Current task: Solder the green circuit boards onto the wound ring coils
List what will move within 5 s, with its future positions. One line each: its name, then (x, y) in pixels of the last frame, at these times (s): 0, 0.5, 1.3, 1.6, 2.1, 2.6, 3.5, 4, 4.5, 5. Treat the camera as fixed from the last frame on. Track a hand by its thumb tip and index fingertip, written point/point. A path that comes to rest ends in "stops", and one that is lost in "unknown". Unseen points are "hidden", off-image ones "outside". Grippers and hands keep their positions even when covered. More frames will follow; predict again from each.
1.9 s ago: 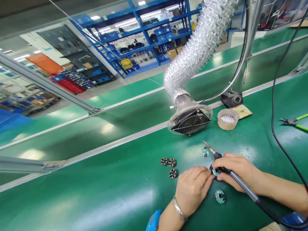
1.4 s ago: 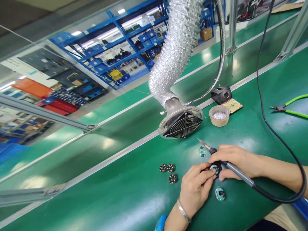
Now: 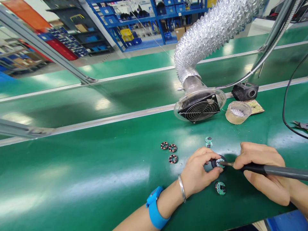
soldering iron: (267, 170) (268, 169) (245, 157) (250, 153) (252, 154) (251, 153) (268, 149) (260, 149) (246, 145) (247, 145)
green circuit board and coil assembly: (220, 164) (220, 163) (227, 165) (230, 166) (237, 165) (224, 187) (126, 106) (106, 108) (82, 111) (82, 111)
green circuit board and coil assembly: (220, 188) (220, 188) (220, 188) (220, 188) (220, 188) (220, 188) (137, 108) (122, 108) (91, 106) (91, 106)
left hand: (220, 169)/(223, 160) (220, 170)/(223, 160) (219, 169)/(219, 165) (218, 170)/(219, 164) (220, 168)/(222, 160) (224, 212)/(224, 179) (148, 110)/(141, 114) unknown
right hand: (245, 169)/(237, 172) (249, 169)/(241, 172) (231, 151)/(226, 149) (235, 147)/(231, 145) (237, 147)/(231, 145) (237, 147)/(231, 145) (255, 139)/(245, 133) (251, 145)/(240, 133) (236, 142)/(231, 138) (236, 141)/(232, 141)

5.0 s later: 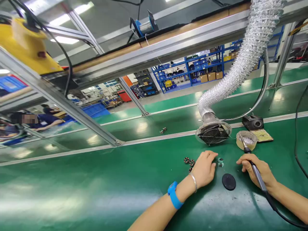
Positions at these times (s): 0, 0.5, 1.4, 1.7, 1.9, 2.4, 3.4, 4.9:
soldering iron: (253, 166) (252, 167) (250, 169) (248, 167) (248, 168) (242, 187) (239, 179) (238, 174)
copper-wound ring coil: (191, 170) (196, 172) (204, 177) (227, 178) (228, 180) (227, 176) (229, 178) (227, 179)
left hand: (215, 166)/(220, 158) (198, 174)/(202, 166) (207, 186)/(208, 172) (227, 188)/(231, 174) (228, 188)/(232, 173) (222, 175)/(222, 179) (226, 182)/(228, 188) (223, 172)/(223, 177)
right hand: (243, 161)/(240, 162) (242, 164)/(239, 165) (238, 165)/(236, 166) (237, 164)/(236, 166) (237, 164)/(236, 165) (235, 187)/(231, 187) (233, 185)/(227, 176) (230, 174)/(223, 170)

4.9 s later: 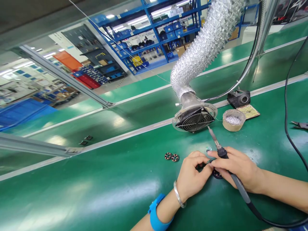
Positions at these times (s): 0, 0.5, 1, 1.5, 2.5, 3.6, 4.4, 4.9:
soldering iron: (229, 167) (239, 160) (235, 173) (233, 172) (241, 171) (253, 195) (232, 174) (232, 177)
round green circuit board: (211, 158) (224, 160) (218, 171) (219, 172) (218, 170) (219, 170) (218, 172) hidden
left hand: (211, 163)/(212, 169) (220, 180)/(223, 174) (205, 171)/(208, 172) (213, 174)/(213, 176) (211, 173)/(213, 176) (211, 174)/(213, 177) (210, 176)/(213, 177) (213, 175)/(214, 178)
right hand: (220, 167)/(211, 166) (228, 164)/(222, 155) (222, 175)/(215, 169) (224, 173)/(214, 169) (234, 173)/(220, 167) (242, 191)/(229, 186) (222, 169)/(210, 166) (224, 175)/(212, 172)

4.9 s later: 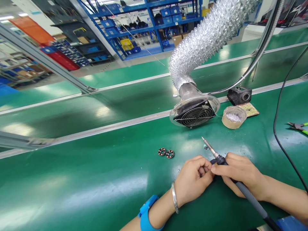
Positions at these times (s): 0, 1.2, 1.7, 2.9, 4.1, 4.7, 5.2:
soldering iron: (233, 176) (259, 183) (258, 183) (236, 172) (233, 178) (262, 190) (259, 188)
left hand: (211, 173)/(212, 177) (210, 175)/(211, 177) (211, 176)/(211, 178) (219, 178)/(216, 170) (208, 174)/(211, 178) stops
right hand: (224, 173)/(212, 171) (245, 184)/(234, 180) (243, 183)/(234, 182) (222, 169)/(216, 164) (224, 175)/(213, 175) (248, 192)/(236, 186) (246, 189)/(234, 186)

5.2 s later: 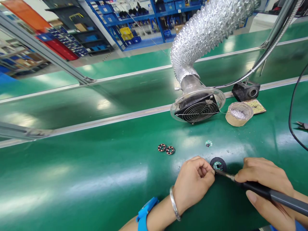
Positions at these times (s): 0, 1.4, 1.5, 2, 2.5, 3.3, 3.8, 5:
soldering iron: (266, 192) (238, 174) (238, 174) (239, 173) (237, 177) (240, 175) (240, 176) (242, 177)
left hand: (209, 173)/(211, 177) (209, 173)/(213, 175) (209, 173)/(213, 175) (209, 171)/(212, 173) (211, 168)/(212, 169) (209, 170)/(213, 169) (211, 169)/(213, 169) (210, 172)/(215, 171)
right hand: (251, 192)/(239, 188) (224, 171)/(216, 166) (224, 171)/(217, 167) (225, 171)/(218, 167) (225, 171)/(218, 171) (224, 170)/(217, 166) stops

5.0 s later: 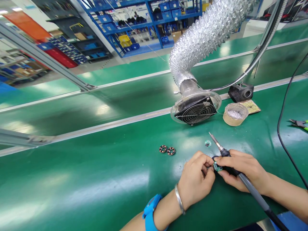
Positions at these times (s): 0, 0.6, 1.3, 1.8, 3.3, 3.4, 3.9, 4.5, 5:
soldering iron: (239, 173) (237, 173) (239, 173) (239, 173) (238, 165) (239, 163) (239, 162) (237, 162) (236, 162)
copper-wound ring coil: (218, 167) (217, 167) (218, 167) (218, 167) (217, 166) (217, 164) (220, 194) stops
round green circuit board: (218, 166) (217, 167) (218, 166) (218, 166) (217, 164) (217, 163) (220, 193) stops
copper-wound ring coil: (171, 151) (171, 151) (171, 151) (171, 151) (171, 151) (171, 151) (171, 151) (184, 157) (211, 164)
left hand: (210, 170)/(214, 169) (211, 169)/(214, 169) (209, 170)/(215, 168) (210, 169)/(215, 168) (217, 172)/(219, 171) (219, 172)/(219, 172) (215, 198)/(218, 187) (193, 169)/(188, 148) (217, 174)/(214, 161)
right hand: (224, 168)/(217, 165) (225, 170)/(217, 169) (225, 169)/(218, 166) (225, 169)/(217, 165) (223, 169)/(216, 161) (224, 167)/(217, 160) (226, 159)/(220, 156) (225, 159)/(218, 157) (227, 157)/(219, 158)

